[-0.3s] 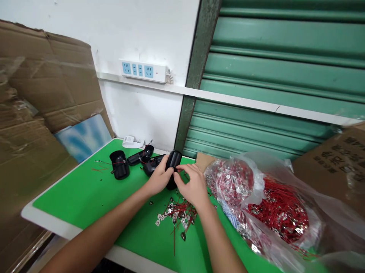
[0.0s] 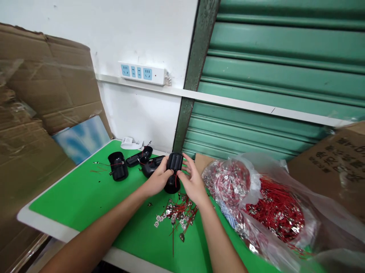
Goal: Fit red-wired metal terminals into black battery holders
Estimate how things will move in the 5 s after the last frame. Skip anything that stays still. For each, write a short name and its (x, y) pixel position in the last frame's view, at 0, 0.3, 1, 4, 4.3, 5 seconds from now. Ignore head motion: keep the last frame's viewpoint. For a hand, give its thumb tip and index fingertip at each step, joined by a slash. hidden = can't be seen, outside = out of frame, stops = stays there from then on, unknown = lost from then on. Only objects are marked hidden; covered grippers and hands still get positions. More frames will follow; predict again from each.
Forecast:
black battery holder: (151, 167) (151, 167) (151, 167) (151, 167) (151, 167) (163, 172)
right hand: (179, 170)/(183, 153) (179, 170)/(181, 155) (177, 170)/(179, 154) (179, 166)/(179, 161) stops

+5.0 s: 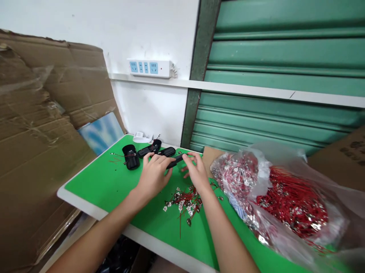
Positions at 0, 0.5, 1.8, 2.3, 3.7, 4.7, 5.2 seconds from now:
black battery holder: (171, 162) (198, 161) (186, 158) (187, 152) (183, 162) stops
left hand: (172, 168)/(176, 161) (197, 170)/(200, 157) (191, 167)/(190, 161) (186, 163)/(187, 156) (181, 162)/(183, 150) (181, 163)/(187, 151) (181, 163)/(186, 149)
right hand: (183, 155)/(186, 153) (199, 157)/(201, 151) (210, 150)/(200, 149) (197, 154)/(197, 152) (186, 160)/(180, 156) (186, 162)/(184, 155) (186, 163)/(183, 158)

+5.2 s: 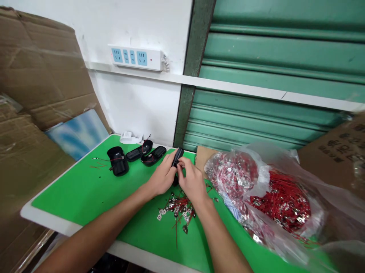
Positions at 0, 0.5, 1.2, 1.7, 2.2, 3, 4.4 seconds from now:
black battery holder: (177, 165) (180, 167) (179, 166) (178, 166) (179, 166) (170, 156) (166, 152)
left hand: (175, 166)/(180, 150) (179, 166)/(183, 151) (179, 164)/(182, 151) (177, 164)/(182, 151) (177, 165)/(183, 151) (170, 154)/(170, 146) (166, 149)/(166, 145)
right hand: (180, 166)/(177, 161) (182, 165)/(187, 146) (180, 167)/(184, 148) (179, 166)/(183, 147) (179, 166)/(184, 149) (186, 176)/(184, 177) (177, 182)/(175, 185)

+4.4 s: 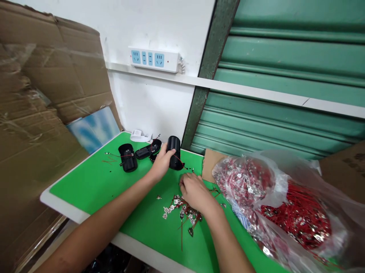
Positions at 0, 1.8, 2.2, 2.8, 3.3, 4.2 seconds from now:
black battery holder: (175, 152) (180, 167) stops
left hand: (175, 149)/(174, 145) (180, 154)/(183, 158) unknown
right hand: (184, 183)/(181, 186) (190, 165)/(187, 167) (188, 167)/(186, 168) (185, 167)/(183, 169) (197, 162)/(193, 152) (186, 167)/(191, 149)

